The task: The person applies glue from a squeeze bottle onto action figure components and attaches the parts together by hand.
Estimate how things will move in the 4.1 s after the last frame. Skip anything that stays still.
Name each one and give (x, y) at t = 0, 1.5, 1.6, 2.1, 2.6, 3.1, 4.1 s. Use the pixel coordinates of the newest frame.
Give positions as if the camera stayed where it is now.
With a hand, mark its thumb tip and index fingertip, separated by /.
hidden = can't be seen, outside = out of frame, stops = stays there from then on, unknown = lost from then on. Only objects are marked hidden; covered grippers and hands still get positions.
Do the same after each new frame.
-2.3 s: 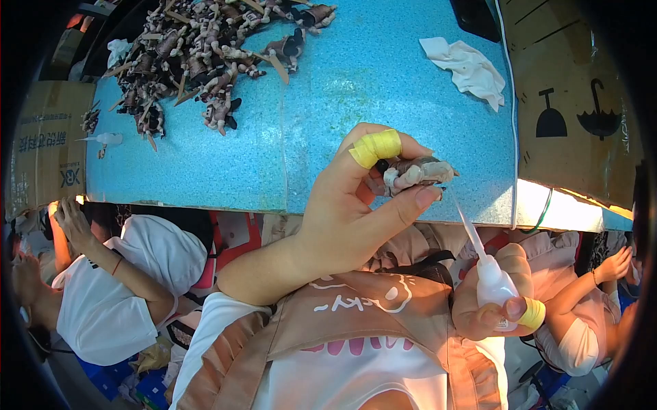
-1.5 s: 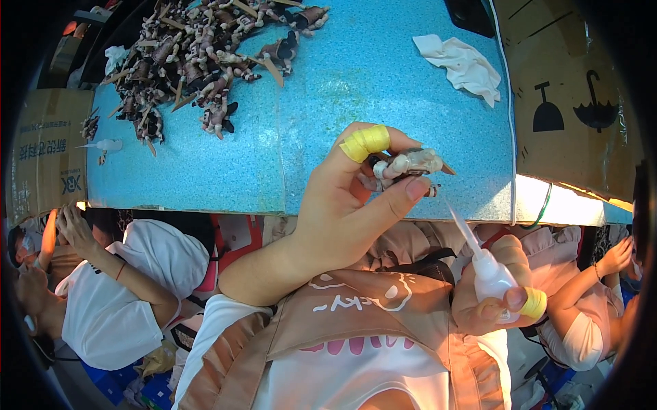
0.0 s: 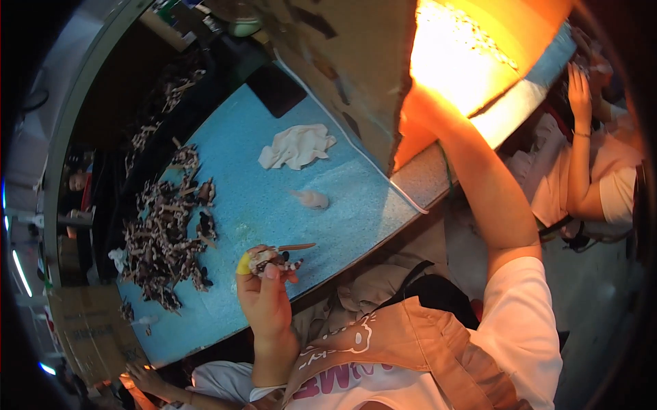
brown action figure with sword: (272, 263) (310, 277) (310, 277) (305, 273) (308, 280) (311, 276) (314, 283)
small beige figure head piece: hidden (320, 270) (319, 271) (316, 265) (318, 288) (321, 268) (308, 265)
left hand: (268, 266)/(259, 248) (319, 290)/(307, 265) (319, 289)/(307, 264) (312, 283)/(301, 256) (309, 297)/(303, 267) (313, 279)/(314, 260) (327, 307)/(303, 255)
right hand: (399, 88)/(387, 78) (332, 280)/(320, 268) (332, 281)/(320, 269) (326, 276)/(316, 265) (328, 284)/(317, 270) (330, 276)/(321, 265) (331, 310)/(307, 254)

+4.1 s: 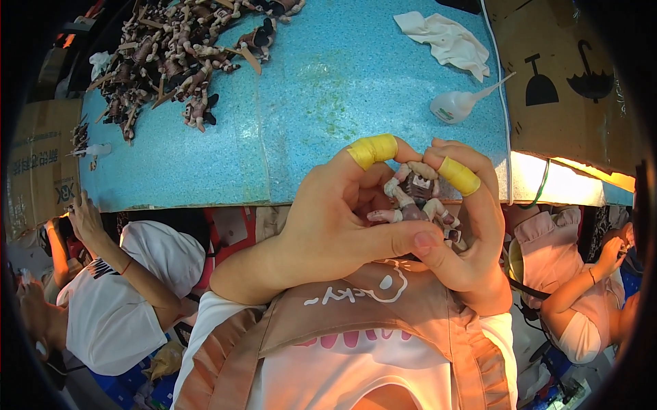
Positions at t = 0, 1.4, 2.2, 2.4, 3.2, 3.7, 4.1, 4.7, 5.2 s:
translucent glue squeeze bottle: (453, 106) (453, 106) (453, 106) (453, 106) (481, 155) (480, 268) (472, 269) (474, 271) (478, 263)
brown action figure with sword: (415, 199) (401, 190) (346, 83) hidden hidden hidden hidden hidden hidden
brown action figure with sword: (256, 41) (256, 41) (256, 41) (256, 41) (346, 90) (384, 148) stops
small beige figure head piece: (422, 171) (387, 190) hidden hidden hidden hidden hidden hidden hidden
left hand: (427, 244)/(415, 153) (397, 203)/(406, 130) (368, 92)/(368, 74) unknown
right hand: (407, 244)/(433, 158) (410, 211)/(418, 178) (464, 172)/(499, 127) (444, 145)/(474, 100) (460, 172)/(488, 124) (446, 292)/(505, 274) (433, 289)/(488, 289) (462, 313)/(484, 291) (449, 280)/(488, 285)

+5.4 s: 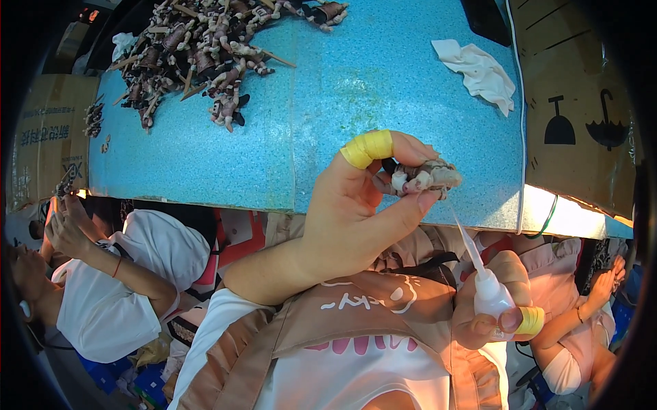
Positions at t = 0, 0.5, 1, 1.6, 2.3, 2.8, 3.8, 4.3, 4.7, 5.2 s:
translucent glue squeeze bottle: (493, 297) (498, 293) (493, 292) (482, 156) (490, 145) stops
brown action figure with sword: (420, 177) (421, 174) (425, 177) (392, 158) (379, 155) (434, 185) (473, 229) (443, 221) (449, 229) (454, 230)
small beige figure head piece: hidden hidden hidden hidden hidden hidden (504, 230) (466, 222) (458, 234) (447, 249)
left hand: (427, 202)/(417, 154) (425, 201)/(420, 153) (428, 202)/(421, 156) (390, 176)/(374, 127) (376, 167)/(372, 121) (418, 197)/(421, 152) (451, 244)/(463, 207) (435, 236)/(447, 204) (428, 247)/(451, 209) (431, 250)/(450, 226)
right hand: (460, 310)/(501, 316) (468, 306)/(506, 309) (459, 306)/(497, 309) (461, 164)/(479, 143) (566, 122)/(567, 117) (560, 158)/(564, 159) (494, 233)/(524, 228) (458, 240)/(477, 231) (443, 244)/(459, 247) (452, 244)/(469, 233)

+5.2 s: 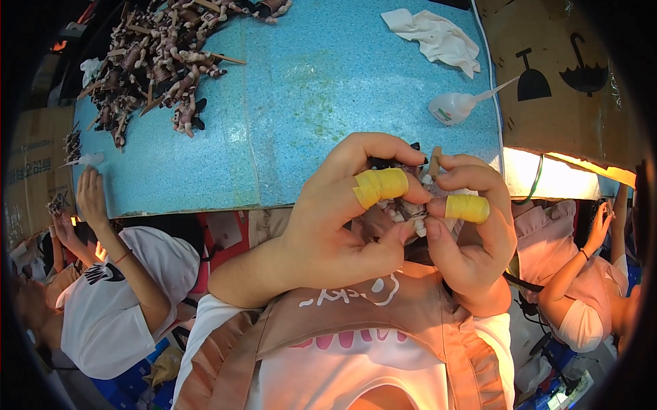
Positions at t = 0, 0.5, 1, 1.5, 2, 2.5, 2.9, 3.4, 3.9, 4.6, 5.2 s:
translucent glue squeeze bottle: (453, 108) (453, 108) (453, 108) (453, 108) (453, 108) (453, 108) (453, 108) (453, 108) (453, 108) (453, 108) (466, 125)
brown action figure with sword: (408, 201) (416, 186) (412, 201) (410, 205) (437, 184) (415, 176) (415, 213) (410, 218) (388, 201) (298, 27) hidden
brown action figure with sword: (271, 6) (271, 6) (271, 6) (271, 6) (271, 6) (271, 6) (271, 6) (271, 6) (271, 6) (287, 10) (302, 15)
small beige figure head piece: (418, 224) (419, 170) (417, 175) (415, 180) hidden hidden hidden hidden (365, 192) hidden hidden
left hand: (400, 227)/(416, 198) (413, 194)/(428, 154) (415, 242)/(410, 155) (416, 248)/(407, 158) (450, 231)/(431, 163) (435, 202)/(407, 148) (434, 243)/(403, 171) (424, 274)/(426, 180) (366, 211)/(388, 122) outside/(319, 14) (317, 31)/(304, 10)
right hand: (425, 219)/(439, 204) (408, 213)/(436, 171) (404, 247)/(430, 168) (401, 255)/(428, 173) (442, 224)/(450, 155) (413, 201)/(409, 145) (411, 249)/(415, 175) (441, 255)/(452, 145) (391, 212)/(402, 179) (421, 142)/(437, 102) (440, 146)/(441, 122)

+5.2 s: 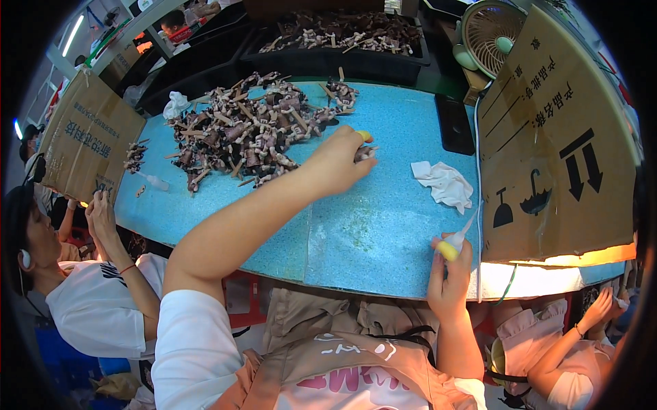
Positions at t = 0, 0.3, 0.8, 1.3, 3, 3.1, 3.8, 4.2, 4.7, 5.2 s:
translucent glue squeeze bottle: (453, 244) (466, 280) (434, 341) (429, 336) (437, 330) (435, 329) (439, 231) stops
brown action figure with sword: (363, 154) (381, 240) (382, 268) (382, 265) (380, 259) (379, 257) (378, 242) (385, 243) (393, 259) (417, 269)
left hand: (369, 166)/(363, 145) (375, 228)/(394, 221) (393, 281)/(397, 254) (392, 280)/(397, 255) (390, 275)/(393, 243) (390, 274)/(393, 242) (360, 247)/(360, 216) (368, 249)/(371, 217) (376, 262)/(378, 232) (413, 288)/(420, 262)
right hand: (435, 258)/(437, 242) (464, 295)/(476, 260) (415, 355)/(447, 350) (428, 364)/(438, 348) (424, 344)/(446, 344) (424, 344)/(447, 343) (448, 261)/(473, 252) (524, 194)/(527, 189) (530, 235)/(536, 223) (442, 287)/(452, 266)

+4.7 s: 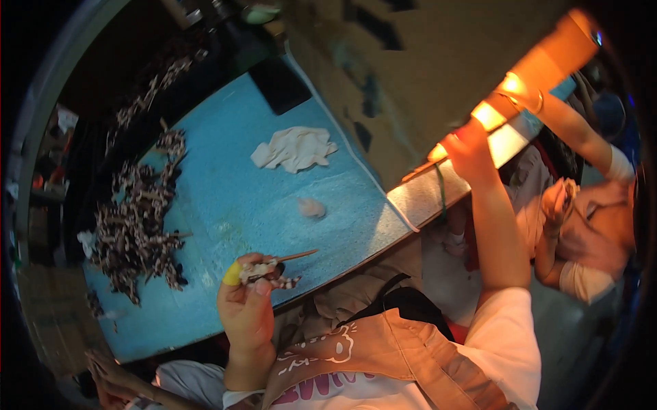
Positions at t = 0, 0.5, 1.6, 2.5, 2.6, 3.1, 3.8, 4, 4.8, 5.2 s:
brown action figure with sword: (264, 274) (305, 267) (310, 289) (307, 289) (308, 289) (305, 281) (307, 294) (309, 295) (306, 283) (308, 284)
small beige figure head piece: hidden (336, 251) (326, 283) (322, 300) (318, 298) (316, 276) (318, 303) (318, 306) (302, 263) (301, 265)
left hand: (259, 281)/(248, 252) (313, 281)/(303, 252) (313, 300)/(305, 273) (309, 305)/(296, 279) (311, 303)/(302, 279) (309, 297)/(306, 269) (302, 319)/(300, 282) (303, 315)/(304, 286) (299, 300)/(294, 248) (312, 315)/(296, 257)
right hand: (433, 128)/(433, 111) (334, 267)/(327, 242) (329, 302)/(330, 284) (330, 290)/(323, 279) (330, 287)/(323, 277) (324, 290)/(310, 278) (326, 303)/(319, 285) (330, 301)/(317, 284) (321, 301)/(302, 245) (317, 309)/(310, 244)

